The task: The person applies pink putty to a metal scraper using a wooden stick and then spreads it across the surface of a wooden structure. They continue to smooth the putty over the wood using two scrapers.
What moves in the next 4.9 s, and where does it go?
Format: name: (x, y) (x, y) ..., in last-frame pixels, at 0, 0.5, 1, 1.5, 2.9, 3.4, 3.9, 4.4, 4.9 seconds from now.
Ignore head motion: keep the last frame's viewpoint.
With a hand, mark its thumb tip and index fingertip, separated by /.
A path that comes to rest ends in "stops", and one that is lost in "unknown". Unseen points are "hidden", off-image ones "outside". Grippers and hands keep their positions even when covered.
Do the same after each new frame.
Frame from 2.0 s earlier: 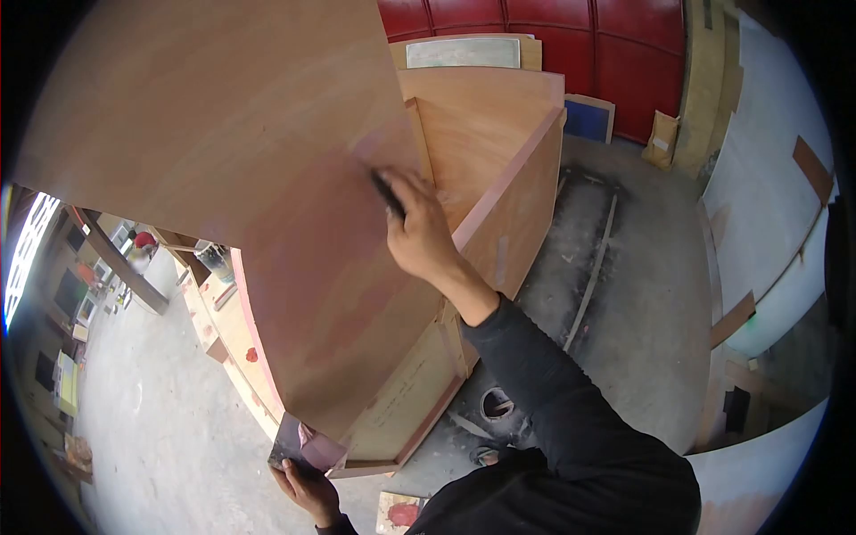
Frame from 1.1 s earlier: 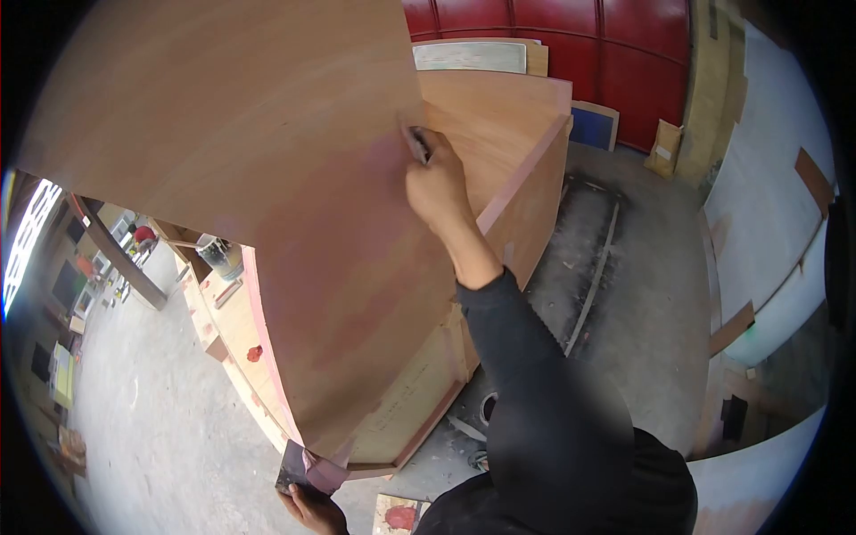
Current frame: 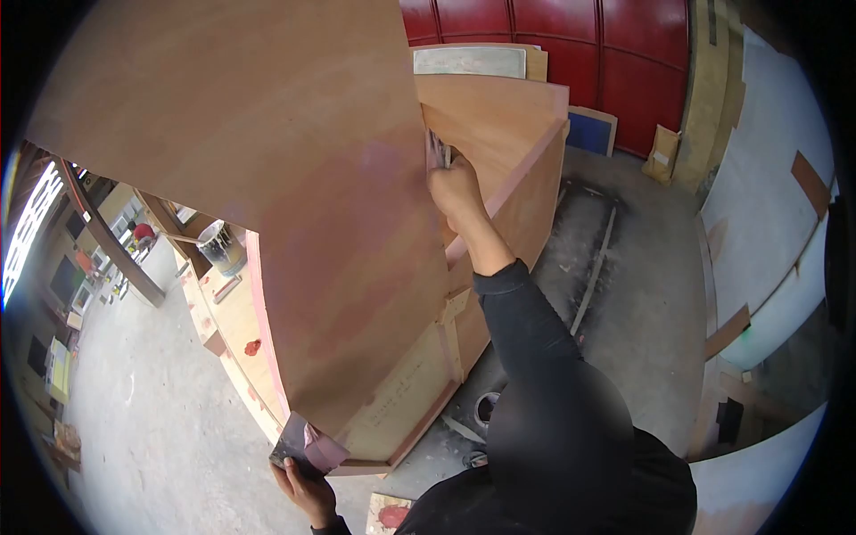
metal scraper with black grip: (439, 152) (324, 261) (397, 150) (429, 142) (421, 255) (323, 294) (332, 370) (332, 357) (295, 162)
wide metal scraper with pink putty: (308, 447) (303, 447) (307, 446) (314, 441) (294, 435) (286, 441) (287, 396) (225, 420) (267, 439)
left hand: (283, 460)/(283, 445) (279, 461)/(281, 447) (282, 459)/(282, 444) (288, 453)/(289, 439) (272, 446)/(279, 422) (265, 456)/(268, 433) (267, 410)/(265, 394) (211, 444)/(208, 431) (247, 455)/(250, 441)
right hand: (437, 174)/(431, 154) (347, 273)/(336, 232) (400, 182)/(412, 146) (429, 166)/(422, 144) (422, 270)/(413, 242) (343, 306)/(330, 265) (354, 382)/(326, 370) (352, 370)/(311, 354) (323, 184)/(300, 140)

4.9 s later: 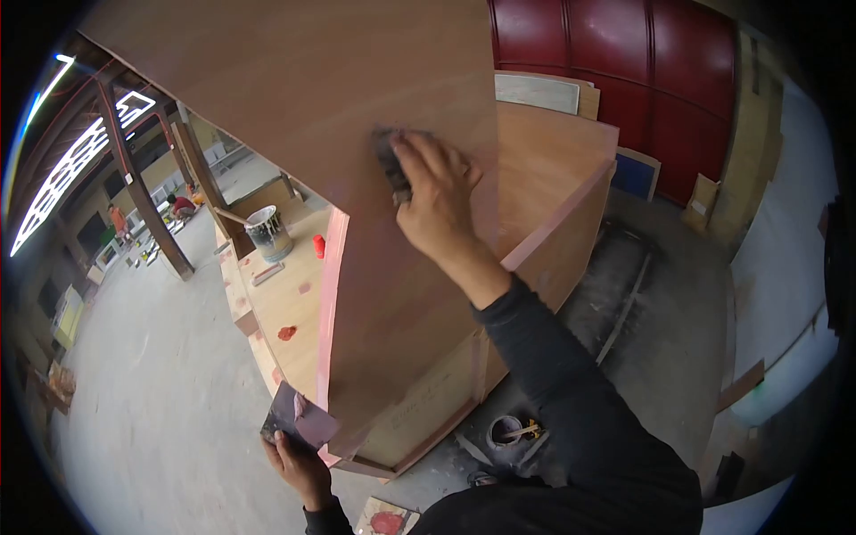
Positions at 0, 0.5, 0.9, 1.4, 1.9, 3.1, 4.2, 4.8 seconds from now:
metal scraper with black grip: (391, 160) (418, 157) (438, 146) (449, 161) (379, 171) (414, 196) (453, 137) (488, 146)
wide metal scraper with pink putty: (298, 420) (309, 418) (313, 413) (322, 407) (323, 406) (325, 405) (322, 412) (323, 405)
left hand: (274, 433)/(279, 420) (281, 429)/(287, 417) (287, 425)/(292, 413) (296, 419)/(301, 406) (302, 419)/(303, 408) (300, 420)/(302, 407) stops
right hand: (412, 186)/(400, 141) (434, 178)/(424, 139) (458, 167)/(445, 126) (471, 176)/(460, 137) (404, 184)/(401, 146) (425, 206)/(411, 180) (468, 149)/(465, 120) (502, 157)/(494, 125)

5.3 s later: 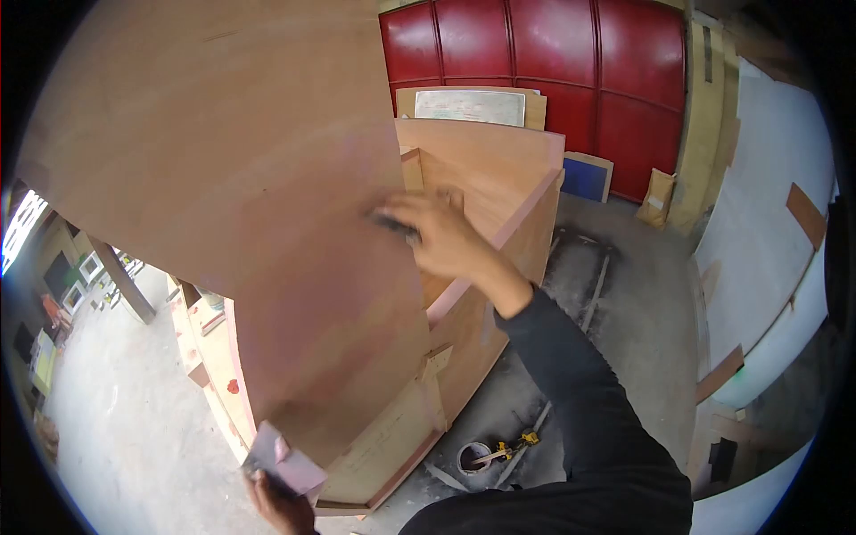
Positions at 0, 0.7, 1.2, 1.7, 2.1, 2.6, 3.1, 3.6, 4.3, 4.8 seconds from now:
metal scraper with black grip: (393, 223) (391, 405) (307, 437) (254, 288) (233, 291) (232, 297) (246, 261) (237, 269) (225, 261) (208, 277)
wide metal scraper with pink putty: (282, 460) (299, 431) (274, 438) (221, 495) (235, 512) (247, 502) (253, 500) stops
left hand: (255, 473)/(256, 451) (276, 447)/(271, 424) (265, 461)/(251, 442) (206, 516)/(201, 502) (220, 527)/(217, 515) (232, 515)/(229, 502) (239, 512)/(237, 501) (242, 514)/(239, 502) stops
right hand: (409, 232)/(386, 204) (411, 412)/(375, 393) (345, 452)/(303, 444) (278, 321)/(239, 299) (265, 307)/(217, 292) (255, 311)/(221, 287) (288, 282)/(231, 270) (271, 300)/(231, 292) (267, 283)/(213, 281) (244, 291)/(196, 273)

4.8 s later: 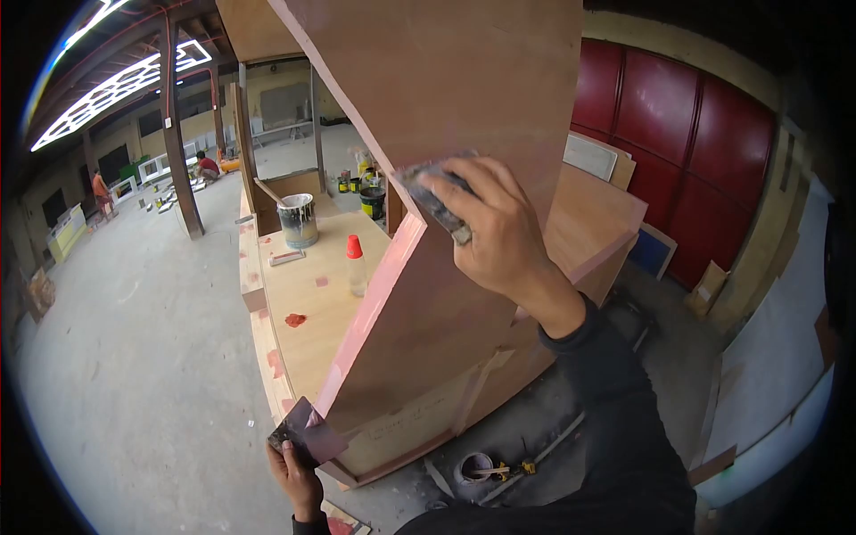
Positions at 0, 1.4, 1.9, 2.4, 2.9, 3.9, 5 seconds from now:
metal scraper with black grip: (436, 193) (502, 180) (554, 153) (548, 139) (570, 151) (286, 304) (509, 349)
wide metal scraper with pink putty: (306, 433) (306, 430) (302, 424) (312, 414) (302, 420) (292, 416) (432, 362)
left hand: (284, 443)/(287, 430) (280, 436)/(282, 424) (285, 432)/(284, 423) (296, 426)/(288, 412) (285, 432)/(278, 419) (262, 424)/(276, 414) (407, 371)/(403, 351)
right hand: (461, 218)/(430, 183) (519, 195)/(504, 168) (561, 175)/(549, 147) (562, 163)/(551, 134) (578, 153)/(573, 137) (303, 322)/(275, 289) (528, 368)/(507, 349)

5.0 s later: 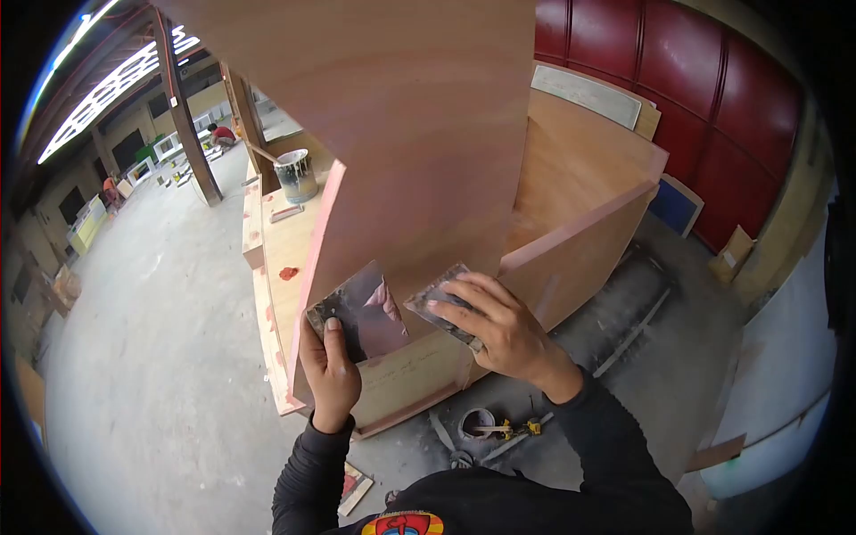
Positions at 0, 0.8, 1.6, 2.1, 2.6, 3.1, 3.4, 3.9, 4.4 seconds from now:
metal scraper with black grip: (447, 304) outside outside outside (476, 0) (521, 12) (518, 1) outside outside
wide metal scraper with pink putty: (358, 313) (275, 334) (266, 353) (273, 357) (277, 358) (278, 357) (284, 357) (276, 358) (250, 348)
left hand: (330, 321)/(330, 301) (253, 353)/(254, 335) (242, 357)/(251, 352) (251, 362)/(255, 353) (252, 366)/(255, 357) (256, 364)/(259, 352) (267, 366)/(264, 356) (256, 365)/(255, 353) (223, 364)/(230, 355)
right hand: (474, 327)/(439, 303) outside outside (470, 2)/outside (503, 16)/outside (544, 22)/outside (542, 15)/outside outside outside

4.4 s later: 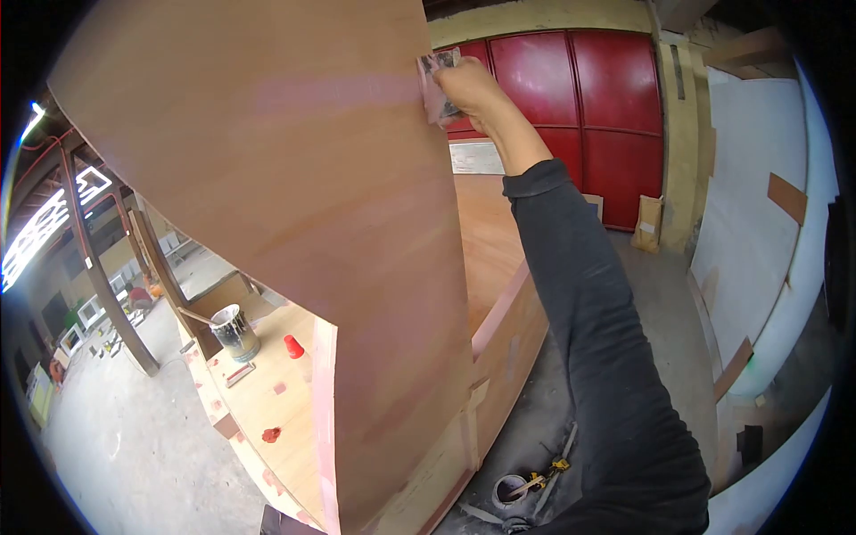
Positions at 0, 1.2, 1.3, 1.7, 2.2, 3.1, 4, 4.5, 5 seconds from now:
metal scraper with black grip: (439, 84) (319, 510) (348, 526) (395, 499) (452, 359) (465, 109) (478, 396) (490, 445) (465, 430)
wide metal scraper with pink putty: (285, 522) (327, 516) (348, 533) (359, 498) (383, 492) (393, 520) (434, 456) (447, 466) (393, 486)
left hand: outside/(266, 534) (314, 524)/(317, 513) (331, 524)/(333, 510) (350, 514)/(352, 491) (355, 511)/(356, 500) outside/(373, 524) (423, 477)/(417, 457) (432, 484)/(423, 472) (386, 512)/(370, 501)
right hand: (435, 74)/(427, 80) (345, 522)/(302, 509) outside/(336, 534) (412, 512)/(388, 502) (459, 372)/(447, 350) (477, 120)/(452, 105) (518, 388)/(473, 386) (500, 454)/(476, 444) (494, 443)/(464, 433)

